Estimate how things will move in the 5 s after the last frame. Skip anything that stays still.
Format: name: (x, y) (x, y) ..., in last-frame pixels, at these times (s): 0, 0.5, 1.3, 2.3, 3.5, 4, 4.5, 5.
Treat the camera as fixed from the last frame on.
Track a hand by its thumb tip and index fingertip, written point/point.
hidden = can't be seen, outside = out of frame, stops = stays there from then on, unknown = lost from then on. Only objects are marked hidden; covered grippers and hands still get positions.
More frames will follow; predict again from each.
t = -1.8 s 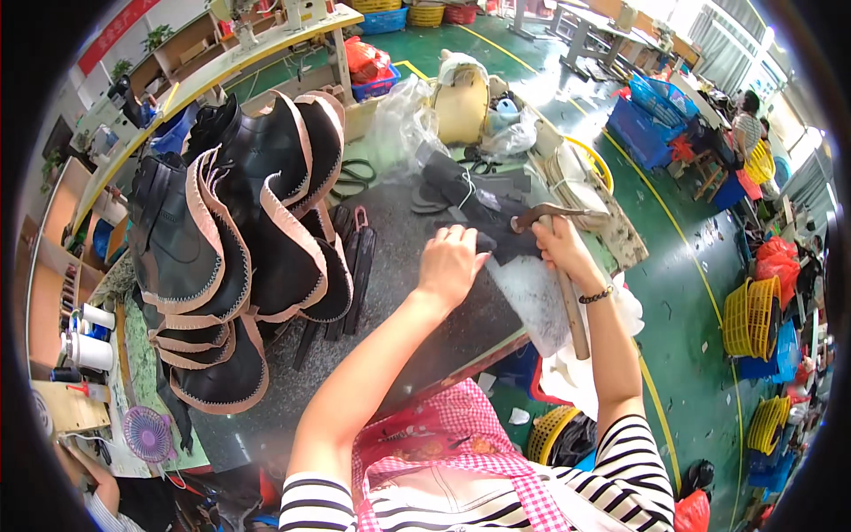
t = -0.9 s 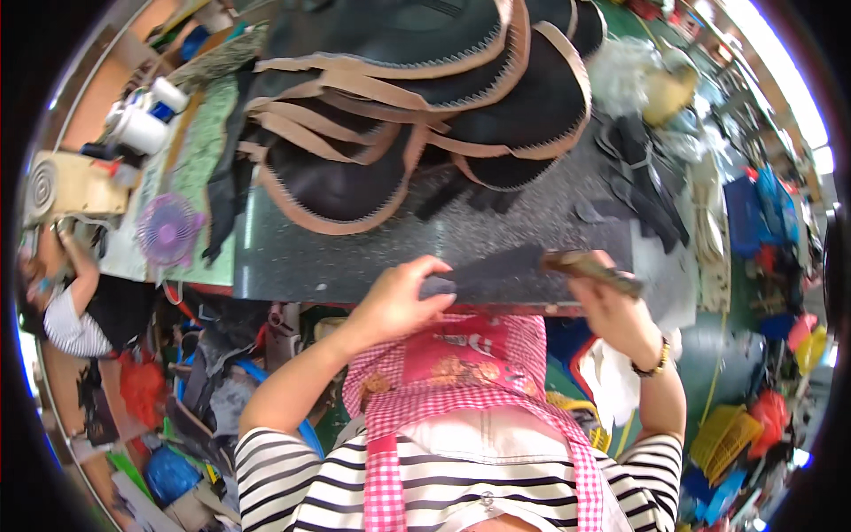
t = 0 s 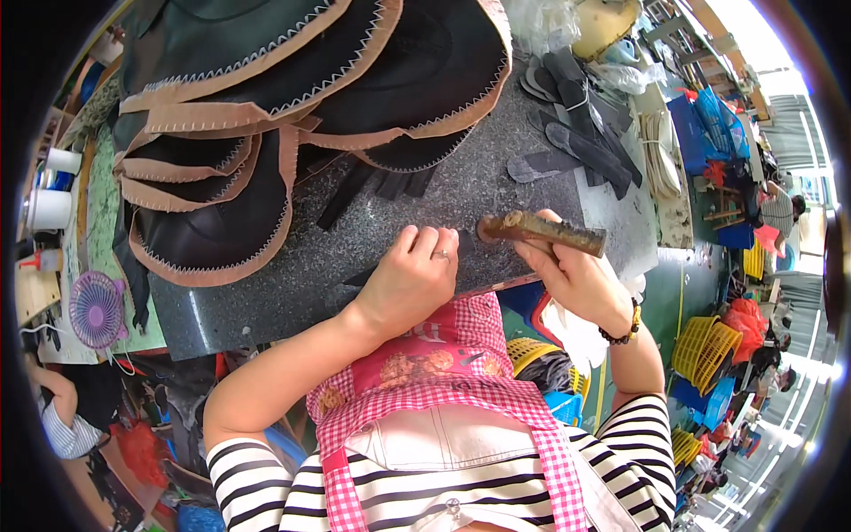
hammer with wooden handle: (540, 231) (521, 233) (489, 247) (482, 237) (443, 305) (506, 255) (492, 259) (488, 238)
black leather strip: (460, 247) (456, 254) (431, 268) (428, 258) (429, 252) (431, 283) (444, 287) (438, 283)
left hand: (436, 264)/(448, 234) (426, 272)/(438, 241) (402, 286)/(412, 262) (405, 282)/(406, 272) (385, 301)/(386, 292) (401, 282)/(404, 269) (412, 283)/(407, 277) (402, 287)/(408, 272)
right hand: (525, 252)/(519, 232) (504, 253)/(496, 239) (468, 271)/(456, 253) (462, 261)/(453, 247) (442, 303)/(413, 283) (486, 275)/(486, 261) (493, 274)/(487, 246) (471, 271)/(459, 251)

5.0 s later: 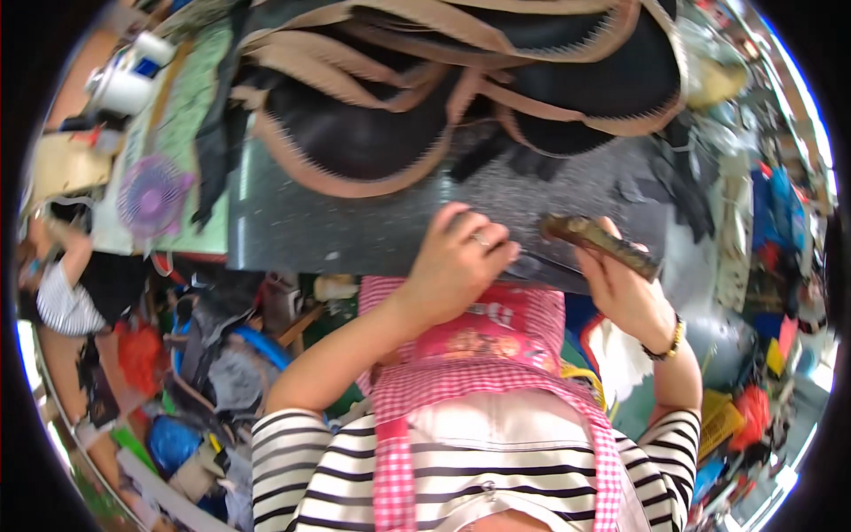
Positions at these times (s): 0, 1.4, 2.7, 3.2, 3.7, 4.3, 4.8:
hammer with wooden handle: (596, 241) (574, 262) (573, 245) (571, 255) (563, 255) (563, 254) (567, 248)
black leather strip: (539, 269) (532, 276) (515, 276) (518, 284) (508, 280) stops
right hand: (574, 266)/(567, 245) (560, 277)/(553, 260) (558, 270)/(554, 251) (556, 271)/(552, 256) (552, 271)/(555, 252) (551, 269)/(553, 252) (553, 270)/(548, 249)

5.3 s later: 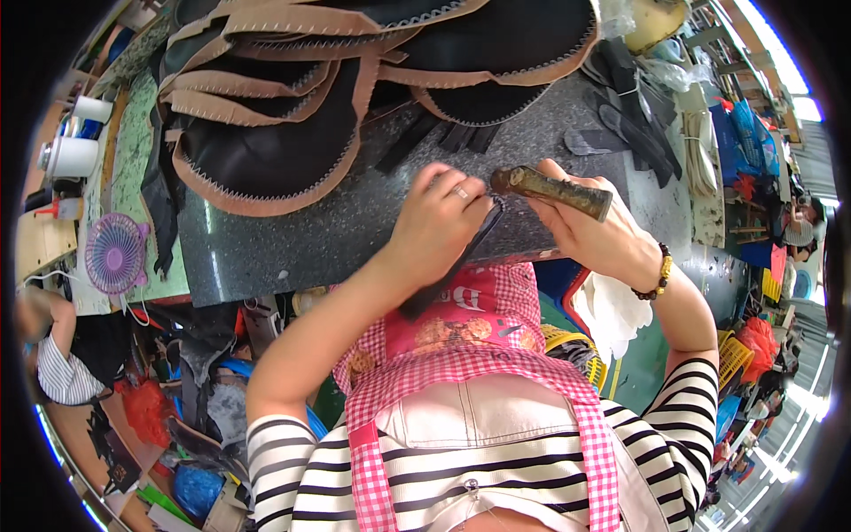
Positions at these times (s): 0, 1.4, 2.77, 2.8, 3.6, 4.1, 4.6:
hammer with wooden handle: (551, 189) (529, 223) (507, 235) (511, 226) (517, 193) (510, 254) (509, 258)
black leather strip: (455, 261) (477, 243) (494, 201) (491, 199) (468, 228) (496, 208) (488, 211)
left hand: (476, 219)/(482, 209) (456, 248)/(468, 230) (436, 260)/(444, 237) (435, 261)/(442, 238) (435, 254)/(431, 235) (438, 236)/(435, 230) (432, 253)/(432, 237)
right hand: (533, 212)/(531, 198) (523, 228)/(524, 214) (503, 241)/(496, 223) (502, 240)/(495, 221) (500, 231)/(485, 213) (504, 265)/(497, 249) (498, 270)/(494, 251)

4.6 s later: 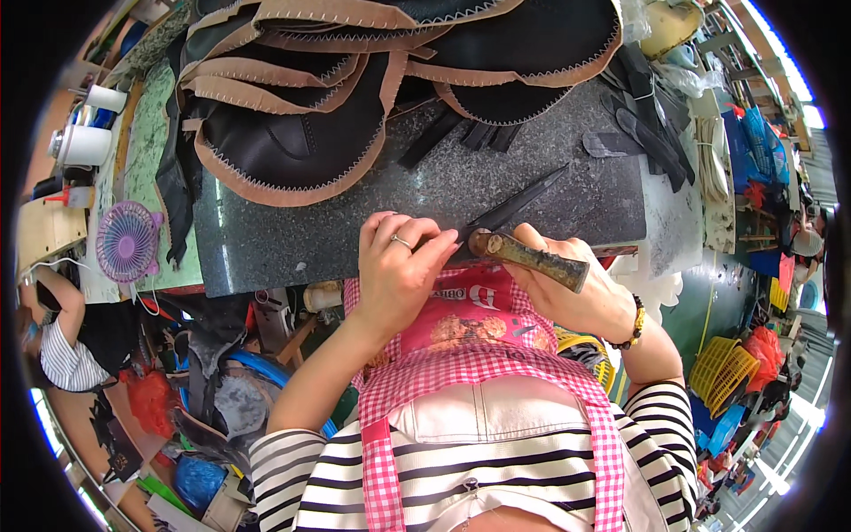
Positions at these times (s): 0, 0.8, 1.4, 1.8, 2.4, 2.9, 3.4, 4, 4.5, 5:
hammer with wooden handle: (527, 257) (520, 232) (494, 256) (670, 188) (698, 214) (620, 203) (591, 227) (592, 241) (594, 215) (593, 210)
black leather strip: (505, 210) (502, 215) (515, 201) (524, 106) (493, 131) stops
black leather strip: hidden hidden hidden hidden (652, 152) (523, 215) (520, 234) (526, 237) (520, 221) (516, 222)
left hand: (450, 250)/(451, 234) (445, 263)/(453, 247) (467, 266)/(463, 250) (506, 150)/(495, 151) (628, 144)/(625, 124) (487, 234)/(481, 229) (504, 223)/(504, 213) (515, 231)/(523, 213) (507, 238)/(515, 220) (498, 242)/(512, 214)
right hand: (516, 268)/(512, 249) (501, 245)/(494, 227) (488, 259)/(476, 232) (650, 184)/(646, 178) (684, 207)/(681, 189) (605, 222)/(598, 197) (580, 241)/(580, 228) (576, 249)/(577, 236) (576, 228)/(572, 215) (578, 226)/(571, 209)

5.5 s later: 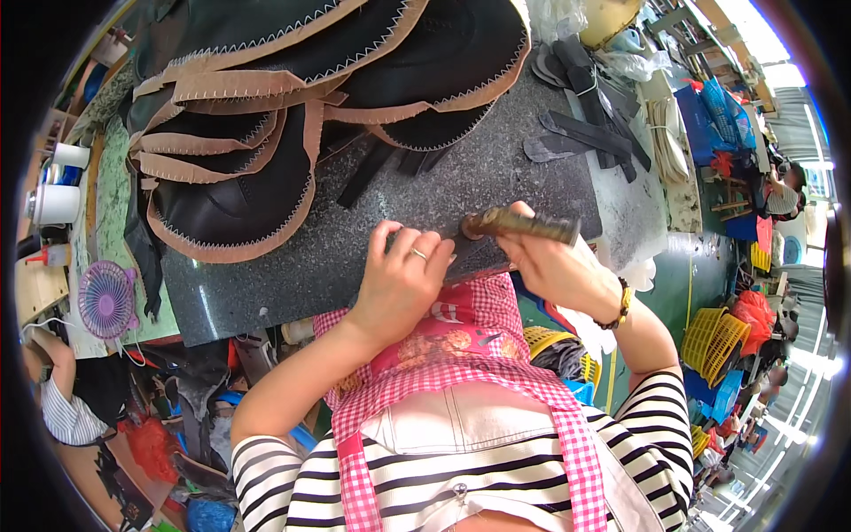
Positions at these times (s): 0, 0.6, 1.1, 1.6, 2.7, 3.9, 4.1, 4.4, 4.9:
hammer with wooden handle: (520, 225) (507, 232) (533, 224) (508, 250) (473, 290) (508, 239) (510, 232) (496, 239) (494, 238)
black leather strip: (455, 245) (441, 256) (474, 235) (478, 228) (457, 238) (447, 266) (462, 261) stops
left hand: (445, 266)/(449, 243) (424, 278)/(427, 265) (455, 250)/(457, 241) (441, 268)/(447, 247) (412, 288)/(412, 282) (430, 259)/(431, 242) (430, 262)/(431, 248) stops
right hand: (509, 248)/(504, 234) (493, 261)/(480, 243) (519, 240)/(513, 226) (502, 252)/(497, 240) (470, 289)/(449, 260) (492, 256)/(485, 241) (489, 254)/(480, 238) (482, 251)/(481, 235) (478, 255)/(482, 238)

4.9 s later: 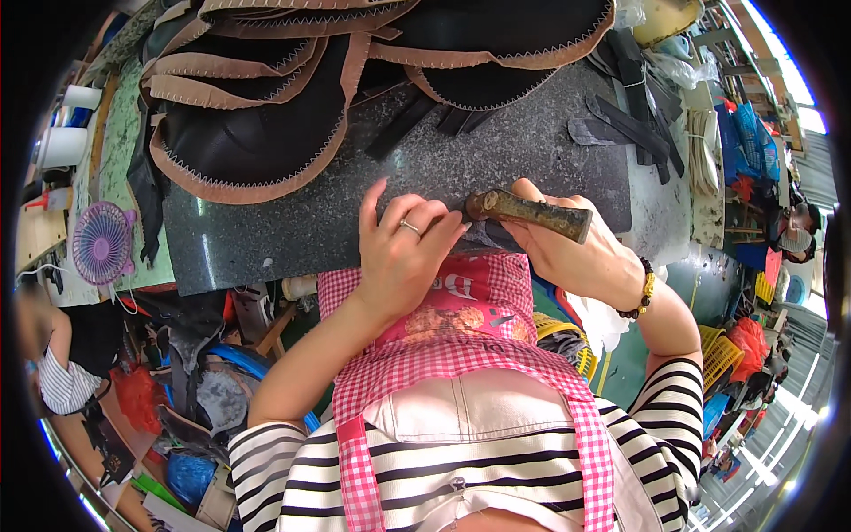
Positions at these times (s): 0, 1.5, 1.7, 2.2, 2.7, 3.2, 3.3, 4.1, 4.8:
hammer with wooden handle: (528, 213) (526, 204) (520, 207) (518, 217) (516, 218) (518, 199) (518, 198) (559, 197) (540, 189)
black leather strip: (488, 237) (473, 251) (473, 252) (465, 258) (464, 258) (466, 258) (466, 257) (492, 200) (486, 209)
left hand: (456, 232)/(456, 218) (449, 234)/(452, 222) (447, 235)/(454, 222) (445, 227)/(449, 212) (451, 237)/(457, 222) (456, 242)/(457, 228) (455, 242)/(458, 228) (477, 212)/(480, 192) (468, 222)/(477, 204)
right hand: (509, 228)/(515, 211) (512, 221)/(506, 207) (508, 226)/(498, 213) (508, 229)/(504, 210) (509, 225)/(493, 208) (508, 223)/(499, 205) (511, 225)/(500, 205) (544, 212)/(544, 198) (528, 208)/(522, 191)

